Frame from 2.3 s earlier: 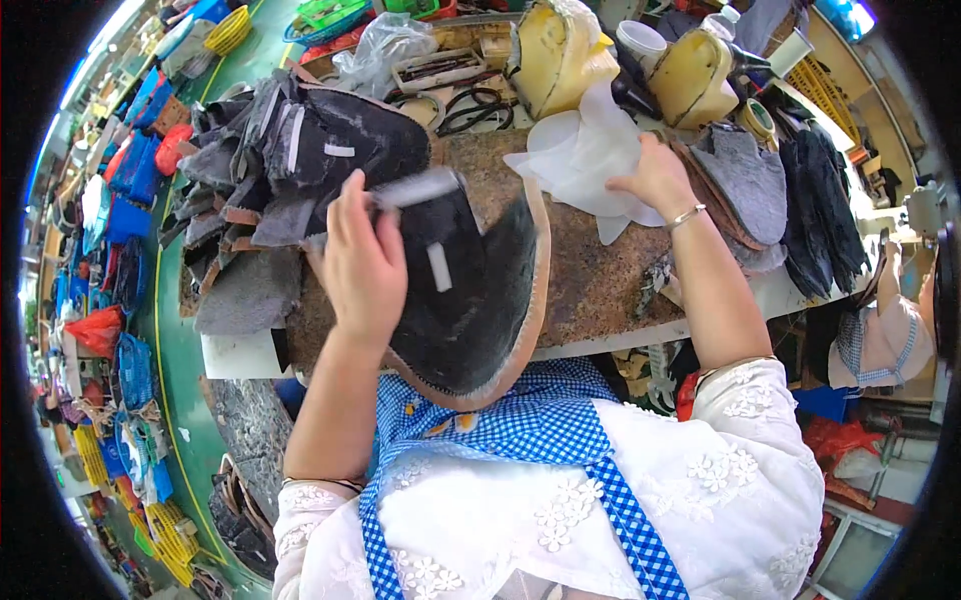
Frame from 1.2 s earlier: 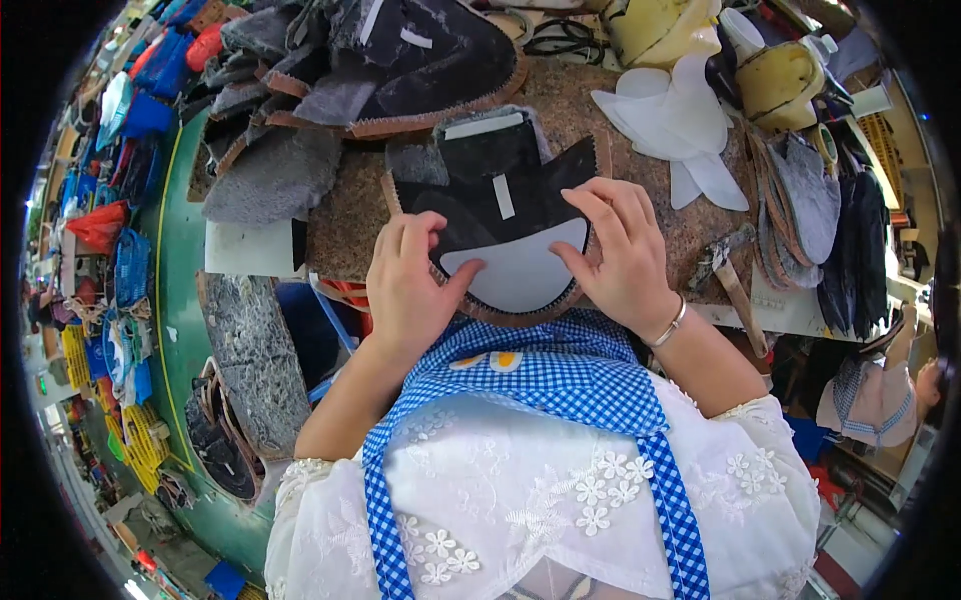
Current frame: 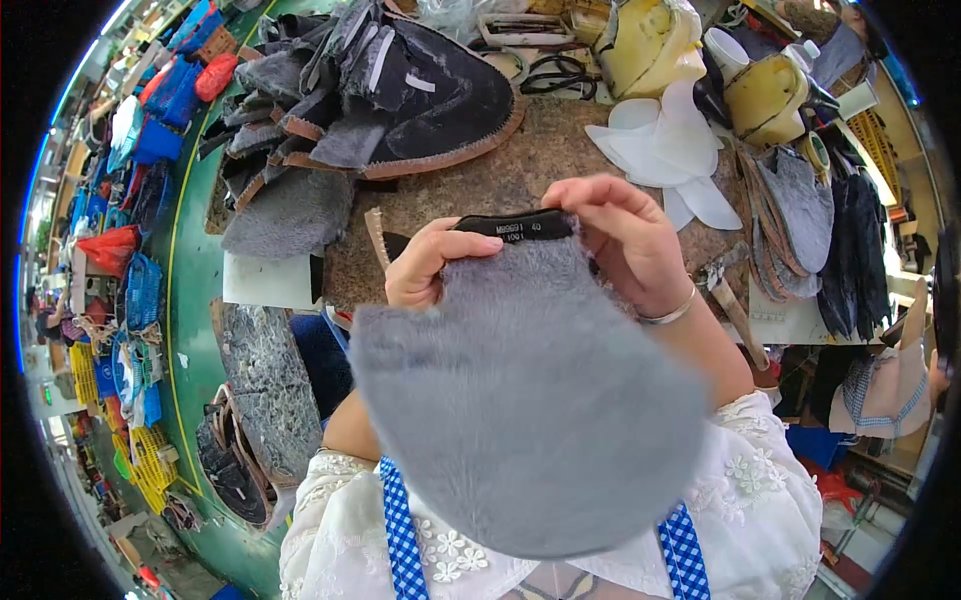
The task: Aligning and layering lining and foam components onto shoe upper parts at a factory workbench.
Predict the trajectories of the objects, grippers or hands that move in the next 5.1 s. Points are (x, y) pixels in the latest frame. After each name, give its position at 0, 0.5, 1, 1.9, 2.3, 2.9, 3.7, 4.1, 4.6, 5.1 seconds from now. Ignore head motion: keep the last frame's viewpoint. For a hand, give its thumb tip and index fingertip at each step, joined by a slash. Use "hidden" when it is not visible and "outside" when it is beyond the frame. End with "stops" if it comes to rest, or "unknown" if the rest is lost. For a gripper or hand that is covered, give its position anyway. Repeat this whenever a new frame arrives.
black shoe upper with grey fur lining: (526, 367) (523, 352) (497, 381) (517, 374) (517, 267) (521, 289) (522, 278) (523, 268) (483, 245) (516, 292)
left hand: (487, 268)/(483, 244) (457, 237)/(466, 192) (466, 252)/(470, 227) (492, 250)/(496, 235) (431, 197)/(440, 188) (461, 280)/(437, 247) (470, 286)/(418, 240) (469, 279)/(467, 269) (469, 242)/(477, 211) (501, 235)/(515, 218)
right hand: (582, 212)/(561, 188) (561, 236)/(560, 218) (558, 265)/(565, 248) (569, 248)/(564, 232) (583, 186)/(597, 170) (555, 258)/(543, 256) (576, 242)/(601, 188) (545, 203)/(551, 176) (531, 259)/(529, 183) (562, 250)/(569, 226)

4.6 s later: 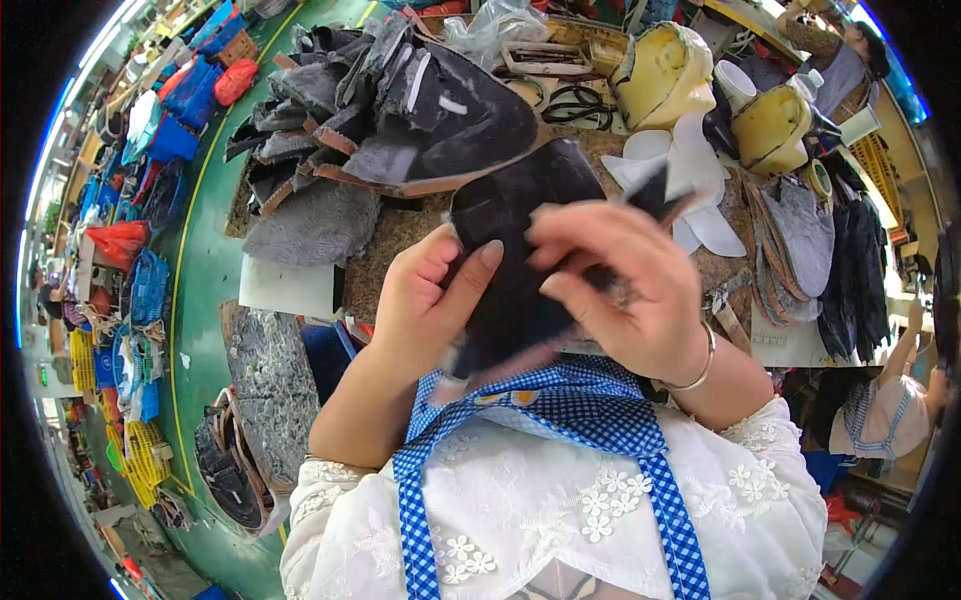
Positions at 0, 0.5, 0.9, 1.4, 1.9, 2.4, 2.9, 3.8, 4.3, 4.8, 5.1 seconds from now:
black shoe upper with grey fur lining: (518, 262) (543, 306) (562, 298) (821, 189) (787, 228) stops
black shoe upper with grey fur lining: (453, 120) (453, 120) (453, 120) (456, 116) (522, 158) (519, 237) (528, 242) (515, 242) (518, 263) (538, 268) (579, 243)
white crescent toe insert: hidden hidden hidden hidden hidden (693, 150) (775, 166) (537, 291) (534, 313) (543, 331) (536, 344)
left hand: (502, 259)/(509, 232) (534, 254)/(545, 240) (557, 259)/(549, 246) (431, 116)/(392, 82) (432, 127)/(423, 85) (553, 314)/(575, 273) (500, 297)/(504, 273) (502, 309)/(483, 277) (475, 209)/(469, 206) (486, 221)/(496, 202) (497, 271)/(509, 255)
right hand: (560, 277)/(564, 209) (587, 271)/(592, 249) (610, 234)/(611, 210) (806, 222)/(827, 210) (689, 190)/(701, 175) (668, 187)/(676, 187) (814, 171)/(818, 174) (575, 261)/(578, 237) (526, 203)/(538, 192) (569, 217)/(563, 204) (591, 256)/(577, 240)

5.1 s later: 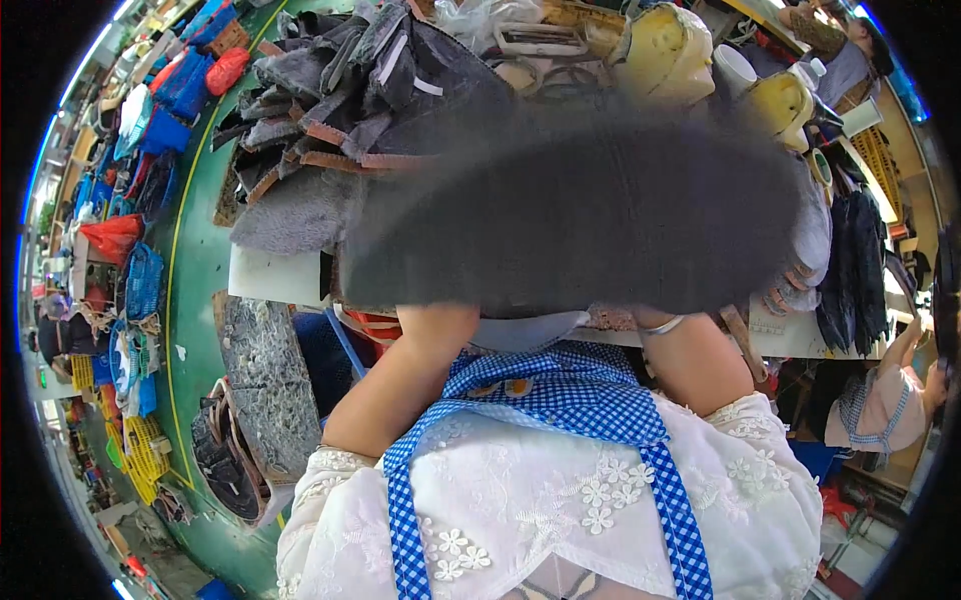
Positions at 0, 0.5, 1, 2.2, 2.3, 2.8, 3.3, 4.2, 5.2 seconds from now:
black shoe upper with grey fur lining: (571, 225) (531, 385) (542, 370) (558, 269) (560, 268) (565, 269) (784, 210) (777, 215) (777, 215)
black shoe upper with grey fur lining: (432, 87) (432, 87) (432, 87) (432, 87) (432, 87) (432, 87) (444, 91) (521, 227) (517, 224)
white crescent toe insert: hidden hidden hidden hidden hidden hidden hidden (782, 156) (524, 279)
left hand: (485, 254)/(497, 238) (479, 254)/(501, 218) (522, 247)/(519, 227) (481, 250)/(453, 218) (486, 255)/(455, 222) (497, 266)/(511, 244) (395, 93)/(374, 61) (525, 291)/(533, 249) (479, 222)/(452, 186)
right hand: (584, 239)/(569, 222) (558, 256)/(559, 235) (568, 253)/(570, 234) (626, 252)/(649, 212) (626, 244)/(652, 202) (577, 218)/(603, 163) (822, 185)/(850, 171) (804, 161)/(804, 164) (562, 240)/(560, 218)

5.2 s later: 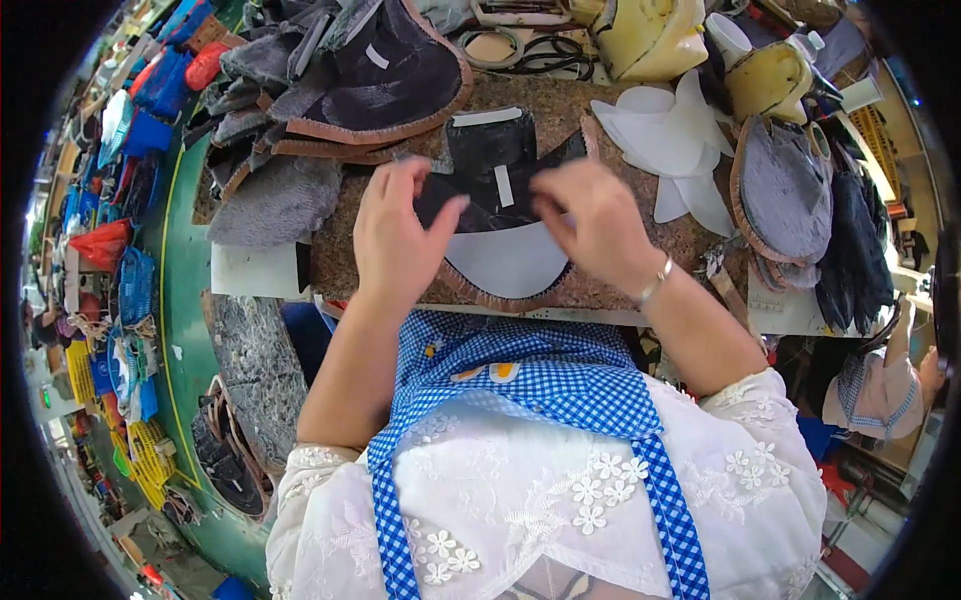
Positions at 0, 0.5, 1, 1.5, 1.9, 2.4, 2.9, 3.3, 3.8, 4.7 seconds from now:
black shoe upper with grey fur lining: (499, 202) (512, 226) (574, 168) (518, 324) (517, 331) (517, 333) (527, 337) (524, 338) (518, 262) (519, 251)
white crescent toe insert: (508, 261) (524, 285) (520, 297) hidden hidden hidden hidden hidden hidden (546, 323)
left hand: (457, 203)/(425, 167) (475, 174)/(480, 160) (463, 215)/(470, 191) (476, 213)/(487, 182) (469, 213)/(477, 197) (460, 202)/(477, 195) (474, 212)/(485, 195) (469, 212)/(479, 201) (404, 195)/(431, 201) (442, 230)/(423, 211)
right hand: (547, 217)/(543, 194) (547, 156)/(542, 146) (583, 195)/(579, 179) (550, 213)/(550, 201) (549, 219)/(548, 205) (554, 217)/(553, 205) (558, 220)/(561, 205) (560, 228)/(560, 210) (602, 189)/(619, 156) (604, 213)/(631, 174)

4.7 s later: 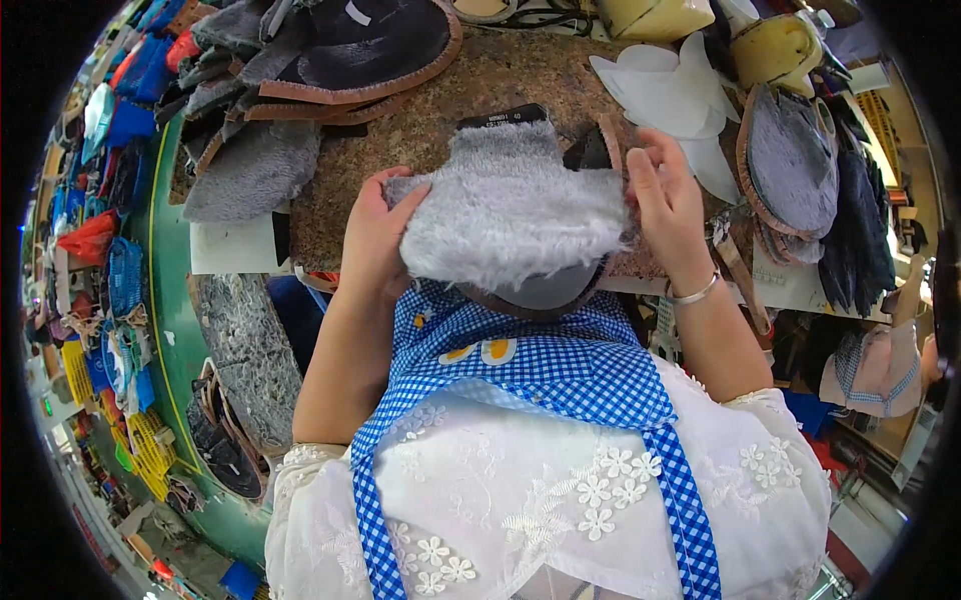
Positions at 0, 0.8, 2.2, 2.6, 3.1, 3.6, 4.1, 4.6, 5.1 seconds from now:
black shoe upper with grey fur lining: (514, 213) (518, 213) (478, 191) (490, 268) (505, 267) (597, 171) (800, 162) stops
black shoe upper with grey fur lining: (368, 42) (368, 42) (368, 42) (368, 42) (368, 42) (368, 42) (376, 11) (496, 179) (484, 172)
white crescent toe insert: hidden hidden hidden hidden hidden hidden hidden (692, 79) (687, 60)
left hand: (430, 190)/(410, 171) (461, 215)/(413, 177) (498, 229)/(464, 158) (477, 190)/(482, 164) (439, 154)/(458, 139) (454, 104)/(444, 84) (312, 19)/(302, 4) (468, 183)/(456, 123) (441, 203)/(451, 175)
right hand: (608, 172)/(636, 133) (598, 192)/(605, 165) (486, 159)/(501, 103) (548, 175)/(568, 99) (581, 164)/(563, 153) (702, 168)/(727, 122) (783, 146)/(799, 141) (708, 95)/(705, 90) (724, 113)/(728, 98)

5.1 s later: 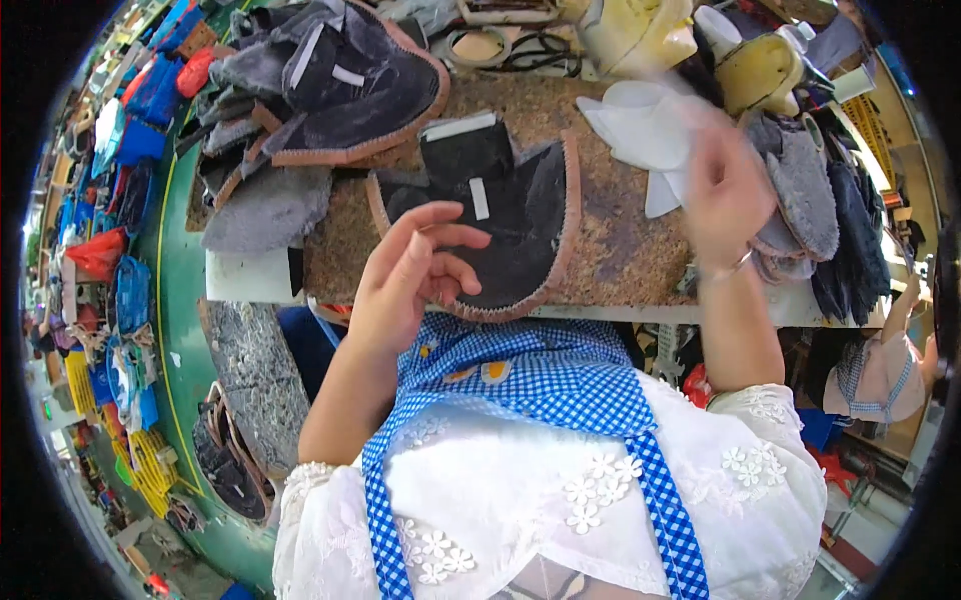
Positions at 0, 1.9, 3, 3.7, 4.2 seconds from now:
black shoe upper with grey fur lining: (483, 213) (523, 246) (500, 348) (523, 253) (529, 256)
white crescent toe insert: (668, 97) (501, 308) hidden hidden hidden
left hand: (445, 242)/(455, 215) (432, 209)/(436, 198) (475, 206)/(476, 196) (425, 223)/(412, 210) (456, 239)/(415, 200)
right hand: (704, 146)/(707, 131) (549, 191)/(530, 161) (526, 228)/(536, 214) (605, 212)/(633, 187) (601, 219)/(625, 184)

